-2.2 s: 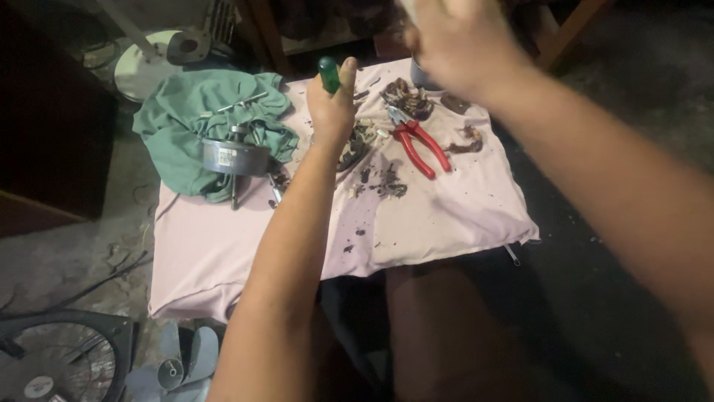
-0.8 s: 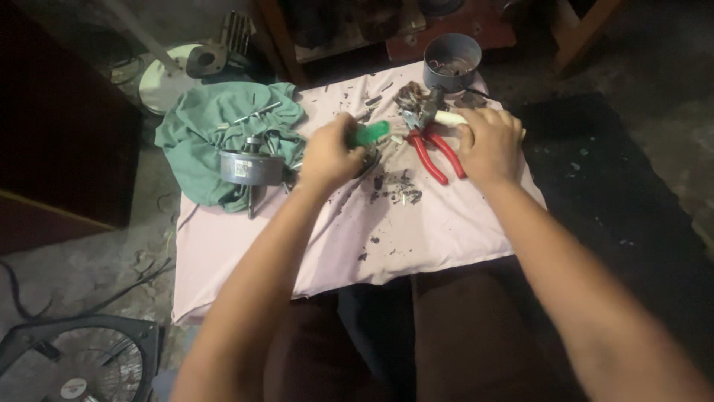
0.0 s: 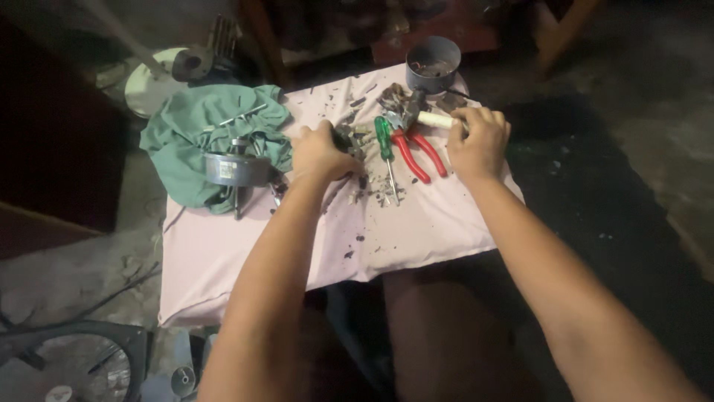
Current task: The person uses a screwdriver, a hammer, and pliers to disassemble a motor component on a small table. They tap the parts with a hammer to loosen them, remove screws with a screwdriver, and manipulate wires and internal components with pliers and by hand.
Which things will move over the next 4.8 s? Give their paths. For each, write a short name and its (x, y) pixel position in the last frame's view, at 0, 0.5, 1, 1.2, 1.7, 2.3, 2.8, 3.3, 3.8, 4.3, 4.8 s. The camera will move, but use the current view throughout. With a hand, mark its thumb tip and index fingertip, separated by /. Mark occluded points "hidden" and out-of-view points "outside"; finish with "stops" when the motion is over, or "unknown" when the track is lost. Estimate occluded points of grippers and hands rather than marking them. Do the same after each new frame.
white-handled hammer: (441, 121) (441, 123) (425, 123) (420, 122) (412, 125) (404, 125) stops
red-handled pliers: (412, 147) (412, 147) (412, 147) (412, 147) (412, 147) (401, 141) (357, 165) (379, 134) (401, 103) (357, 102) (336, 106)
left hand: (362, 170)/(331, 131) (344, 165)/(318, 113) (349, 170)/(309, 129) (351, 171)/(311, 135) (350, 171)/(313, 136) (348, 171)/(313, 136) (346, 170)/(314, 133) (340, 161)/(307, 122) (353, 177)/(315, 125) (351, 174)/(311, 125) (343, 174)/(310, 126)
right hand: (455, 122)/(454, 118) (456, 123)/(455, 118) (454, 122)/(452, 118) (453, 122)/(451, 117) (448, 125)/(445, 120) (402, 157)/(406, 135) (371, 150)/(346, 130) (361, 195)/(316, 157) (394, 97)/(398, 57) (362, 83)/(369, 67) (345, 72)/(343, 64)

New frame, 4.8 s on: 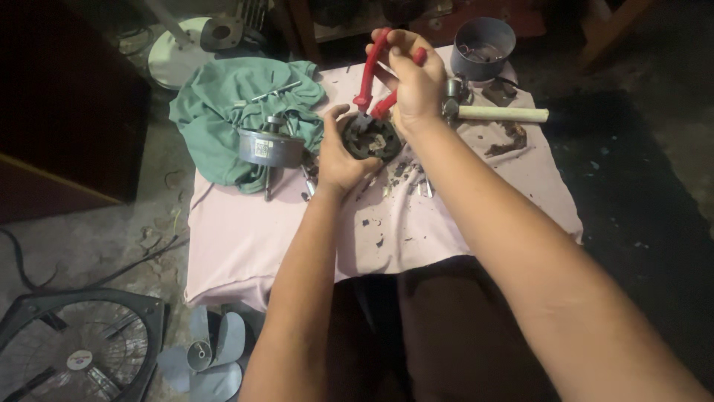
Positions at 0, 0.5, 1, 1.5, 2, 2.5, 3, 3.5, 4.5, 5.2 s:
green-handled screwdriver: (427, 184) (427, 184) (427, 184) (427, 184) (427, 184) (427, 184) (449, 137) (462, 119) (501, 102) (476, 101)
red-handled pliers: (380, 87) (374, 89) (362, 97) (361, 50) (402, 50) (488, 111) (534, 132) stops
dark ring-shaped motor stator: (371, 138) (370, 138) (377, 145) (384, 137) (377, 140) (366, 136) (370, 122) (399, 136) (372, 123) (378, 128)
left hand: (378, 161)/(347, 107) (380, 162)/(352, 108) (392, 162)/(375, 125) (393, 157)/(366, 115) (390, 168)/(357, 115) (384, 147)/(351, 119) (368, 90)/(343, 117) (416, 150)/(399, 129) (381, 132)/(352, 101) (390, 153)/(356, 106)
right hand: (393, 50)/(393, 40) (374, 65)/(373, 50) (333, 90)/(350, 93) (361, 34)/(369, 55) outside/(410, 11) (523, 64)/(540, 73) (417, 135)/(431, 120) (425, 127)/(434, 103) (463, 92)/(472, 80) (441, 94)/(463, 86)

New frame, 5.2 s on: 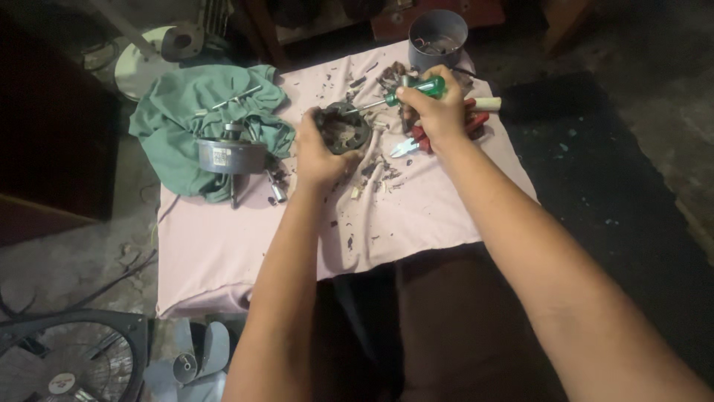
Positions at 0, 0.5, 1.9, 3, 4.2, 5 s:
green-handled screwdriver: (390, 99) (366, 98) (314, 77) (415, 99) (436, 84) (443, 73)
dark ring-shaped motor stator: (343, 130) (342, 129) (339, 131) (341, 136) (390, 130) (370, 128)
left hand: (357, 153)/(319, 109) (358, 154)/(321, 107) (354, 154)/(319, 102) (347, 103)/(334, 98) (399, 108)/(405, 81) (383, 76)/(380, 85)
right hand: (401, 91)/(422, 82) (367, 89)/(386, 75) (313, 72)/(329, 51) (401, 87)/(413, 84) (424, 75)/(429, 73) (434, 72)/(440, 72)

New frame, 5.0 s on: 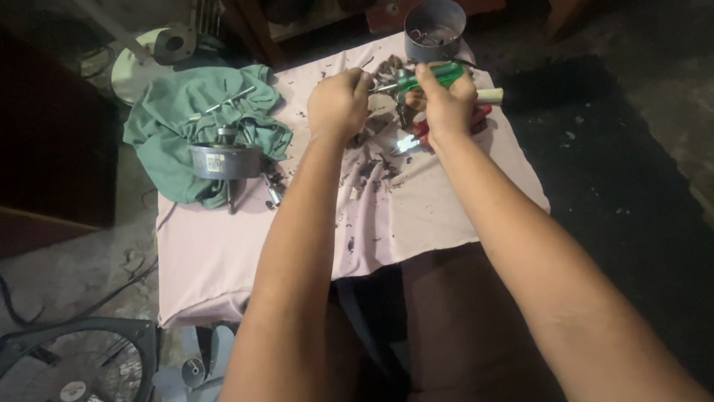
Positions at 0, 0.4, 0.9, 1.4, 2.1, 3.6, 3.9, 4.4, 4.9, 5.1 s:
green-handled screwdriver: (404, 83) (400, 83) (393, 77) (400, 79) (393, 100) (360, 94) (391, 92) (402, 86) (399, 89) (397, 83)
white-handled hammer: (477, 96) (477, 96) (477, 96) (477, 96) (477, 96) (477, 96) (477, 96) (477, 96) (429, 102) (433, 102)
dark ring-shaped motor stator: (357, 130) (356, 132) (355, 131) (359, 131) (339, 132) (330, 135) (349, 135) (360, 136) stops
left hand: (368, 76)/(365, 84) (376, 89)/(374, 87) (365, 94)/(370, 85) (364, 99)/(373, 87) (325, 86)/(338, 89) (302, 87)/(323, 94) (371, 100)/(370, 92) (385, 99)/(388, 89) (377, 101)/(385, 91) (375, 97)/(380, 90)
right hand: (421, 69)/(427, 69) (417, 69)/(425, 68) (418, 101)/(421, 79) (432, 71)/(433, 60) (415, 82)/(413, 78) (382, 82)/(383, 70) (423, 82)/(422, 71) (437, 87)/(433, 73) (430, 109)/(437, 80) (429, 111)/(434, 88)

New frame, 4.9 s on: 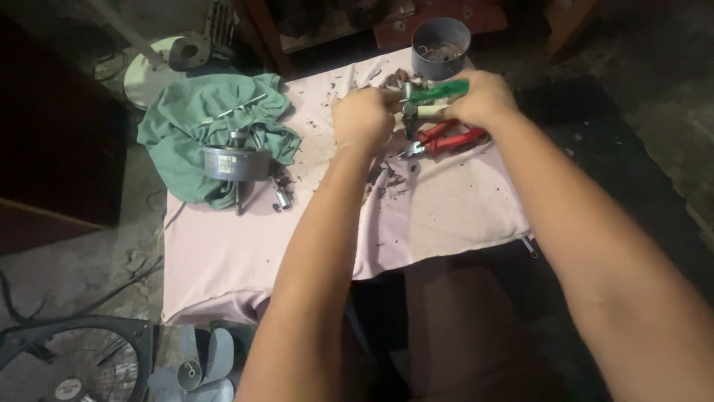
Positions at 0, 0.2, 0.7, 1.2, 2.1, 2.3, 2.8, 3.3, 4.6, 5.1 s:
green-handled screwdriver: (411, 98) (409, 92) (391, 86) (410, 89) (402, 89) (406, 109) (400, 105) (399, 100) (407, 100) (411, 95)
white-handled hammer: (440, 112) (442, 111) (471, 81) (502, 82) (508, 78) (452, 104) (458, 78) (455, 99) (455, 99) (472, 84)
dark ring-shaped motor stator: (370, 142) (370, 142) (369, 142) (371, 141) (375, 140) (373, 141) (369, 144) (356, 137) (361, 141) (369, 140)
left hand: (389, 108)/(397, 99) (387, 105)/(393, 98) (370, 109)/(378, 102) (390, 100)/(397, 95) (384, 101)/(394, 93) (387, 112)/(398, 104) (382, 112)/(392, 104) (343, 87)/(355, 85) (384, 109)/(386, 99) (389, 104)/(390, 98)
right hand: (440, 118)/(447, 90) (439, 120)/(444, 99) (463, 85)/(480, 86) (511, 64)/(492, 81) (493, 81)/(485, 86) (457, 110)/(451, 99) (441, 117)/(441, 84) (425, 107)/(424, 85) (430, 108)/(429, 88) (464, 94)/(478, 59)

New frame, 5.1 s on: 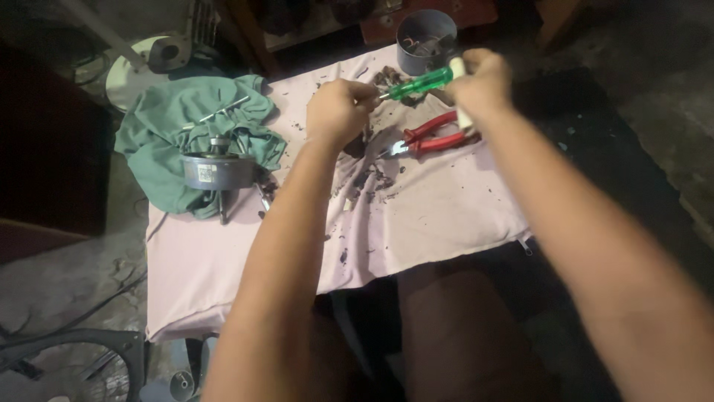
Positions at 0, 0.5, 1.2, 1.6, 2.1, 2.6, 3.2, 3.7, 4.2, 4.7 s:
green-handled screwdriver: (397, 93) (400, 90) (400, 113) (392, 115) (387, 101) (388, 104) (384, 102) (378, 109) stops
white-handled hammer: (460, 80) (517, 81) (450, 74) (466, 95) stops
dark ring-shaped motor stator: (356, 141) (360, 140) (344, 141) (335, 142) (330, 148) (330, 149) (324, 129) (321, 125) (325, 127) (314, 146)
left hand: (375, 103)/(376, 96) (376, 101)/(380, 94) (388, 104)/(393, 90) (312, 105)/(302, 83) (302, 121)/(297, 105) (322, 149)/(307, 137) (325, 137)/(308, 113) (325, 132)/(305, 110) (323, 130)/(307, 109) (306, 131)/(297, 125)
right hand: (452, 91)/(466, 54) (494, 108)/(513, 56) (443, 117)/(438, 93) (407, 122)/(402, 109) (403, 113)/(399, 94) (404, 113)/(399, 96) (399, 111)/(396, 94) (392, 114)/(388, 100) (388, 118)/(385, 105) (392, 120)/(390, 107)

